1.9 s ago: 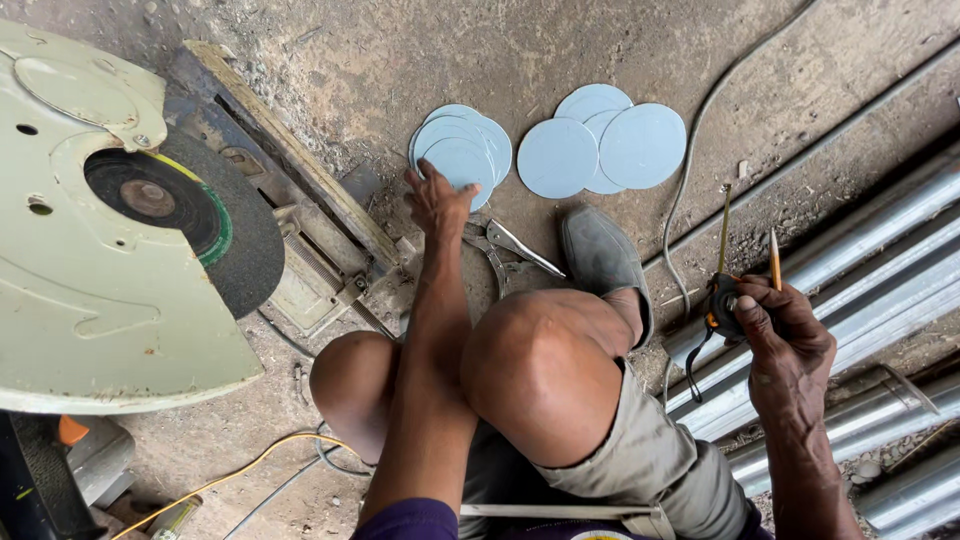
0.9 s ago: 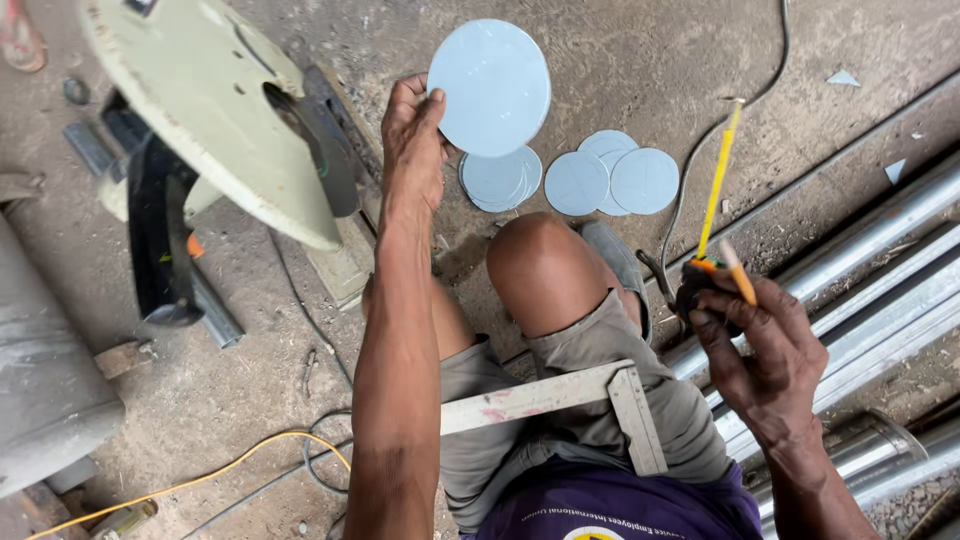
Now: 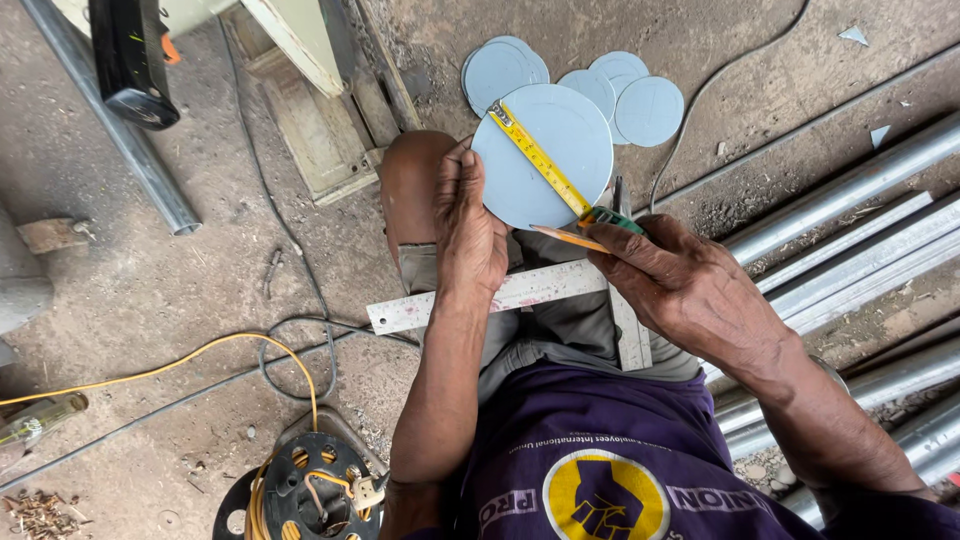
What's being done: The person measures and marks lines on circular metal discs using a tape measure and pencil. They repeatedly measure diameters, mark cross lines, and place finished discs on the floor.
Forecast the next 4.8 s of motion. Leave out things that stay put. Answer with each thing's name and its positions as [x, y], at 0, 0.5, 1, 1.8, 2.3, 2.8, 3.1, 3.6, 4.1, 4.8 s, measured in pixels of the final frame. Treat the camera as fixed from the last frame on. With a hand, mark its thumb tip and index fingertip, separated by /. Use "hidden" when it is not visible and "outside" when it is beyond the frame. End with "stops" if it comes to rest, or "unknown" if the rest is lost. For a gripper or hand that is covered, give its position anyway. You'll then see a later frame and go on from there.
light blue metal disc: [542, 156] [536, 163] [531, 163] [527, 163] [535, 159] [534, 158] [535, 159] [540, 168] [545, 170] [549, 175]
tape measure: [612, 229] [606, 234] [605, 236] [591, 258] [609, 247] [605, 247] [605, 248] [612, 259] [611, 263] [608, 271]
orange pencil: [573, 239] [565, 246] [563, 252] [650, 216] [642, 203] [637, 204] [639, 207] [648, 216] [648, 221] [646, 233]
left hand: [469, 159]/[485, 149] [457, 171]/[491, 161] [535, 203]/[525, 179] [543, 198]/[524, 179] [549, 198]/[536, 183] [543, 197]/[533, 179] [541, 198]/[530, 178] [546, 208]/[545, 190] [566, 218]/[552, 193] [568, 225]/[557, 202]
right hand: [624, 277]/[600, 250] [623, 283]/[593, 257] [624, 282]/[588, 258] [576, 322]/[631, 229] [595, 271]/[619, 219] [594, 271]/[616, 221] [594, 275]/[617, 224] [597, 281]/[625, 233] [603, 290]/[628, 237] [593, 295]/[625, 248]

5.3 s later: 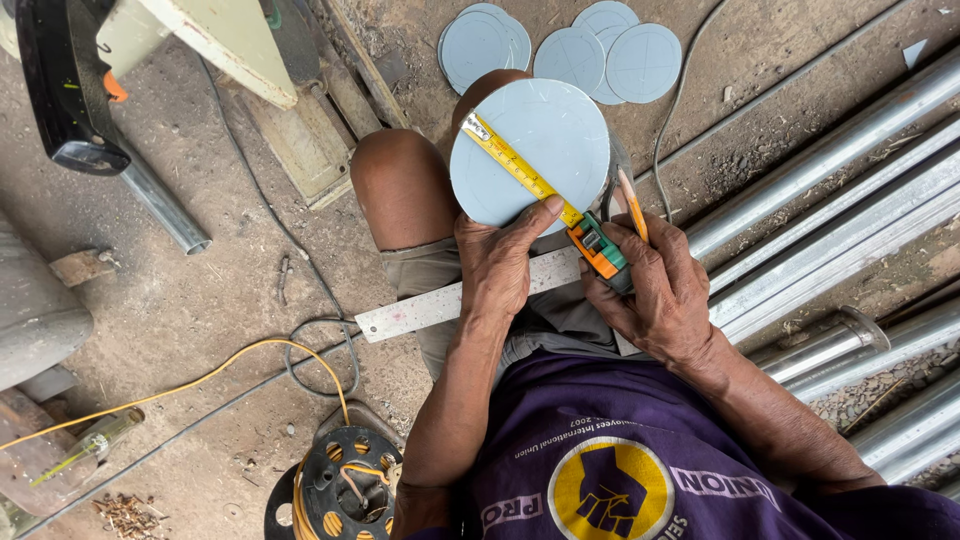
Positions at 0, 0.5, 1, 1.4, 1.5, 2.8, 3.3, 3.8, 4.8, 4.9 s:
light blue metal disc: [530, 156] [525, 160] [530, 161] [527, 160] [516, 163] [529, 187] [548, 193] [556, 189] stops
tape measure: [600, 252] [598, 254] [600, 252] [611, 251] [600, 253] [589, 285] [593, 286] [615, 306] [604, 288] [603, 283]
orange pencil: [634, 208] [628, 210] [652, 220] [705, 215] [694, 218] [607, 222] [580, 220] [565, 183] [597, 231] [601, 239]
left hand: [554, 209]/[542, 186] [551, 208]/[536, 183] [556, 210]/[538, 181] [552, 203]/[534, 174] [542, 205]/[525, 175] [548, 232]/[535, 201] [567, 242]/[555, 213] [578, 243]/[566, 213] [572, 232]/[569, 213] [572, 231]/[569, 217]
right hand: [586, 276]/[612, 224] [586, 279]/[612, 227] [581, 325]/[628, 236] [613, 332]/[661, 223] [609, 342]/[657, 233] [620, 309]/[615, 254] [597, 285]/[593, 247] [582, 252]/[577, 211] [620, 295]/[615, 252] [626, 307]/[623, 270]

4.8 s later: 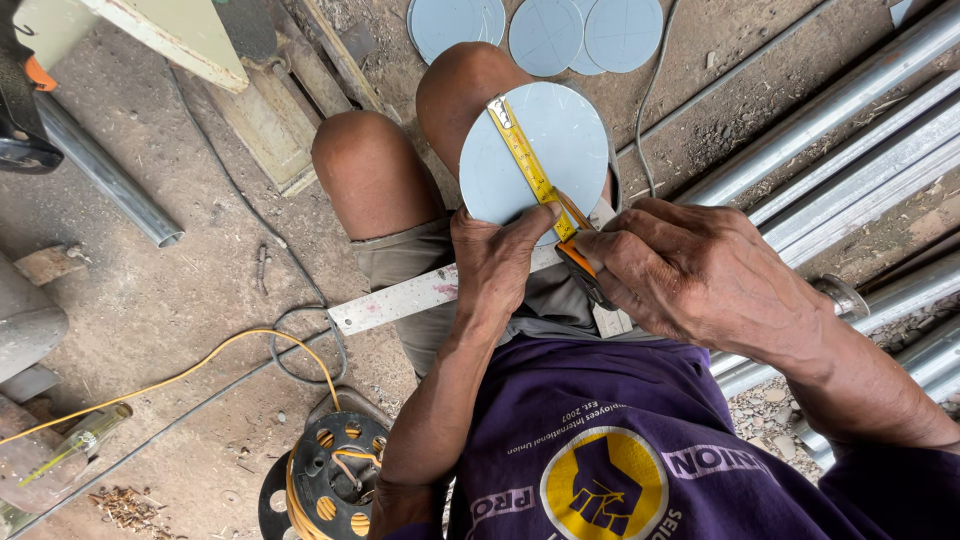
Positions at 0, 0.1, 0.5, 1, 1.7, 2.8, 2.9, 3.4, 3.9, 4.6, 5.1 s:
light blue metal disc: [534, 162] [534, 160] [540, 161] [543, 163] [535, 168] [537, 125] [525, 134] [502, 152] [485, 127] [500, 129] [495, 127]
tape measure: [585, 268] [584, 264] [586, 267] [596, 276] [594, 269] [628, 227] [633, 233] [711, 198] [709, 200] [591, 207] [585, 208]
orange pencil: [574, 212] [579, 220] [587, 241] [577, 201] [548, 126] [654, 180] [660, 176] [754, 155] [751, 159] [605, 156] [602, 152]
left hand: [551, 212]/[548, 192] [552, 211]/[548, 196] [556, 212]/[556, 204] [556, 217]/[560, 204] [557, 214]/[554, 193] [488, 144]/[502, 144] [489, 153]/[495, 153] [420, 146]/[447, 133] [415, 148]/[436, 129] [455, 161]/[451, 150] [447, 153]/[445, 139]
right hand: [599, 277]/[592, 234] [605, 289]/[601, 251] [617, 289]/[612, 265] [601, 260]/[599, 222] [569, 193]/[571, 164] [616, 234]/[652, 203] [619, 239]/[660, 207] [715, 201]/[752, 165] [705, 209]/[741, 181] [582, 230]/[600, 179] [579, 233]/[598, 181]

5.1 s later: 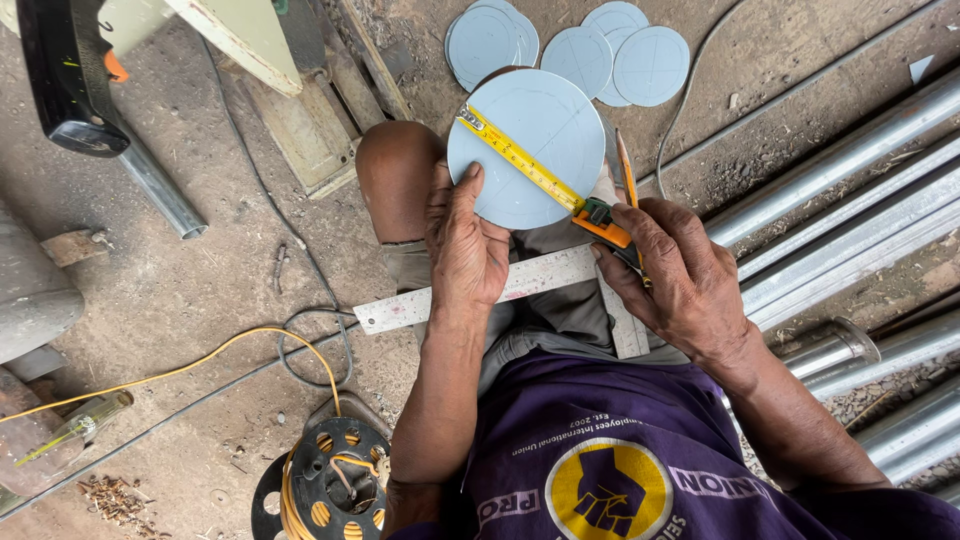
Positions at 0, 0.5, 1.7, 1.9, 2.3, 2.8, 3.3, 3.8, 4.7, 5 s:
tape measure: [607, 233] [613, 237] [611, 237] [604, 234] [595, 239] [597, 240] [584, 233] stops
orange pencil: [629, 180] [632, 185] [629, 188] [626, 186] [612, 186] [604, 186] [582, 175] stops
left hand: [478, 169]/[477, 157] [526, 182]/[490, 155] [524, 175]/[494, 161] [517, 168]/[489, 155] [511, 165]/[486, 151] [509, 166]/[484, 153] [491, 164]/[471, 153] [514, 200]/[495, 187] [522, 204]/[509, 187] [522, 201]/[511, 180]
right hand: [600, 256]/[623, 207] [607, 265]/[626, 214] [601, 262]/[622, 216] [599, 262]/[621, 216] [582, 273]/[609, 213] [590, 264]/[604, 217] [582, 255]/[583, 204] [584, 259]/[582, 204] stops

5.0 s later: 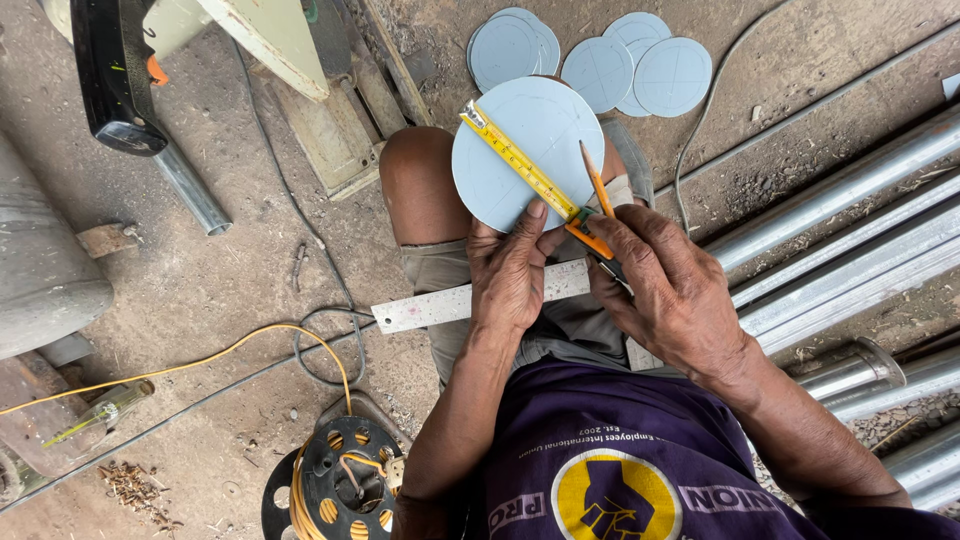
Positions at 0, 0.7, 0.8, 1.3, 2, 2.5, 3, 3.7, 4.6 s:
light blue metal disc: [528, 154] [519, 159] [518, 158] [526, 156] [528, 152] [526, 152] [531, 150] [530, 161] [544, 206]
tape measure: [597, 243] [591, 247] [590, 246] [599, 243] [601, 246] [598, 247] [599, 246] [593, 261] [586, 313]
orange pencil: [597, 183] [592, 192] [591, 191] [606, 189] [618, 189] [612, 190] [612, 189] [607, 206] [644, 235]
left hand: [538, 209]/[527, 187] [538, 205]/[521, 200] [535, 211]/[517, 194] [547, 204]/[526, 189] [548, 203]/[524, 183] [545, 201]/[523, 180] [548, 201]/[529, 182] [547, 207]/[528, 194] [552, 246]/[522, 210]
right hand: [593, 272]/[599, 217] [592, 278]/[593, 226] [590, 277]/[593, 228] [596, 274]/[603, 225] [591, 276]/[614, 221] [592, 276]/[609, 225] [595, 277]/[608, 224] [578, 303]/[608, 233] [636, 246]/[655, 241]

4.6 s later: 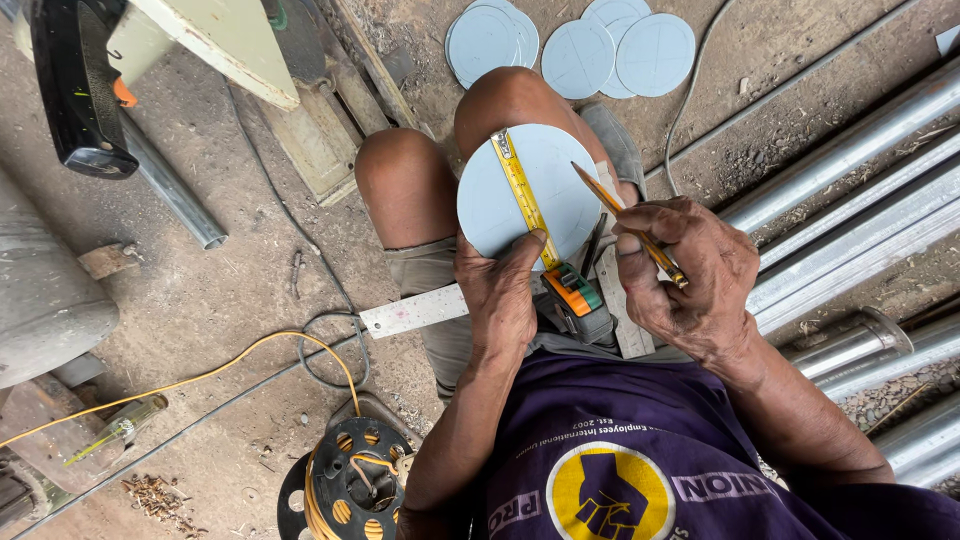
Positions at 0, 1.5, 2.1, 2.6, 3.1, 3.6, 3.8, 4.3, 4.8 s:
light blue metal disc: [528, 197] [547, 188] [555, 191] [560, 194] [529, 173] [581, 175] [590, 164] [689, 66] [671, 33]
tape measure: [578, 301] [582, 298] [593, 304] [604, 305] [584, 283] [603, 298] [605, 295] [502, 320] [473, 301]
orange pencil: [626, 220] [585, 243] [596, 232] [579, 116] [647, 195] [683, 174] [687, 147] [778, 72] [755, 39]
left hand: [539, 236]/[507, 203] [554, 234]/[531, 205] [563, 235]/[538, 207] [570, 235]/[548, 214] [540, 217]/[507, 188] [590, 227]/[556, 195] [591, 231]/[572, 199] [466, 254]/[491, 244] [430, 247]/[450, 240]
right hand: [618, 232]/[637, 226] [603, 286]/[603, 266] [610, 251]/[614, 248] [601, 168]/[598, 153] [610, 273]/[629, 204] [638, 162]/[647, 149] [652, 145]/[662, 131] [751, 39]/[754, 37] [728, 4]/outside

